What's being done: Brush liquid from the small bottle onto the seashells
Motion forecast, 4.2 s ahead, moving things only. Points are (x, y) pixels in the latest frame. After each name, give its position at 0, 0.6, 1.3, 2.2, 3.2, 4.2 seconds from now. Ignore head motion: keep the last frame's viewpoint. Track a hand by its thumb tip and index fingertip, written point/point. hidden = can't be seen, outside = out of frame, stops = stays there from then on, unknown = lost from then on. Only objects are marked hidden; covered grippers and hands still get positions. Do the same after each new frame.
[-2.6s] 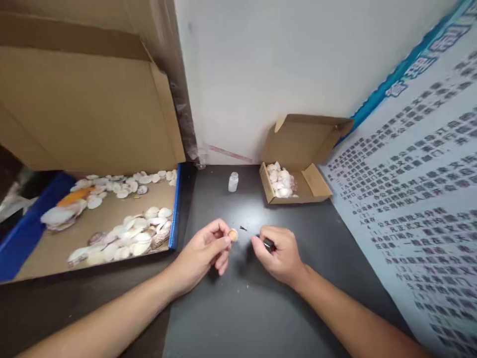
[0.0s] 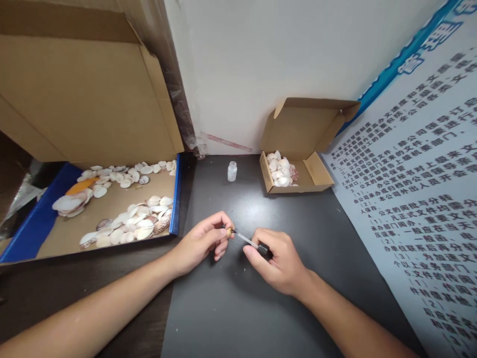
black-handled applicator brush: (253, 245) (256, 242) (252, 238) (253, 237) (255, 231) (259, 228)
small tan seashell: (230, 233) (231, 231) (231, 227) (220, 243) hidden hidden
left hand: (232, 230)/(228, 235) (232, 228)/(228, 234) (232, 226)/(223, 229) (226, 241)/(215, 248) (118, 202)/(121, 203) (130, 195)/(134, 191)
right hand: (245, 248)/(259, 259) (245, 246)/(260, 258) (244, 243)/(256, 252) (243, 240)/(258, 250) (247, 235)/(260, 246) (249, 230)/(262, 241)

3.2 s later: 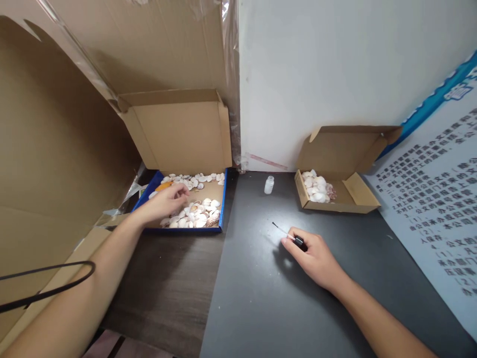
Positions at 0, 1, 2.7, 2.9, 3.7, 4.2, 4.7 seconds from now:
large orange scallop shell: (163, 186) (163, 186) (163, 186) (163, 186) (164, 174) (177, 175) (186, 184)

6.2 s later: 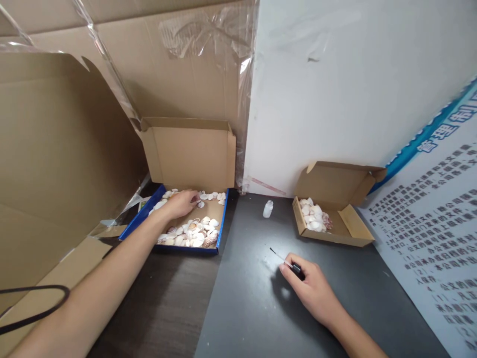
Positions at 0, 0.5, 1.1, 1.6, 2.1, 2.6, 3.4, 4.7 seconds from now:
black-handled applicator brush: (288, 265) (288, 265) (289, 265) (288, 265) (297, 245) (288, 200) (303, 205) (296, 223)
small white speckled seashell: hidden hidden hidden (206, 198) (250, 247) (256, 237) hidden hidden
small translucent bottle: (268, 209) (268, 209) (268, 209) (268, 209) (268, 209) (268, 209) (271, 214) (279, 234)
left hand: (197, 203)/(198, 204) (198, 201)/(197, 203) (201, 205)/(203, 203) (208, 199)/(208, 200) (248, 242)/(249, 244) (258, 235)/(255, 239) (277, 218)/(274, 217) (293, 240)/(280, 237)
right hand: (279, 265)/(291, 278) (279, 266)/(290, 279) (280, 266)/(290, 280) (280, 266)/(290, 280) (291, 243)/(299, 260) (289, 196)/(297, 212) (307, 201)/(317, 220) (289, 223)/(296, 229)

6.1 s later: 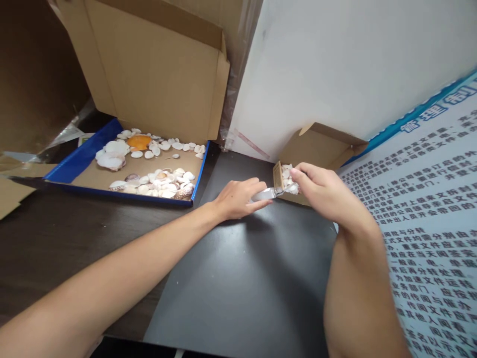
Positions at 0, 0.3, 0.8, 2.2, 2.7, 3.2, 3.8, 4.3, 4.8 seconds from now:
black-handled applicator brush: (288, 188) (292, 186) (305, 177) (282, 201) (258, 217) (256, 220) stops
small translucent bottle: (264, 195) (264, 193) (260, 179) (255, 167) stops
left hand: (272, 202)/(260, 198) (270, 200)/(263, 195) (264, 184)/(258, 183) (234, 224)/(239, 218) (240, 230)/(235, 227) (242, 223)/(231, 221) (244, 225)/(233, 224) (243, 229)/(234, 226) (242, 230)/(233, 228)
right hand: (291, 170)/(300, 187) (296, 168)/(303, 186) (306, 164)/(309, 183) (285, 200)/(288, 201) (258, 219)/(256, 225) (255, 221)/(254, 224) (256, 226)/(256, 230) stops

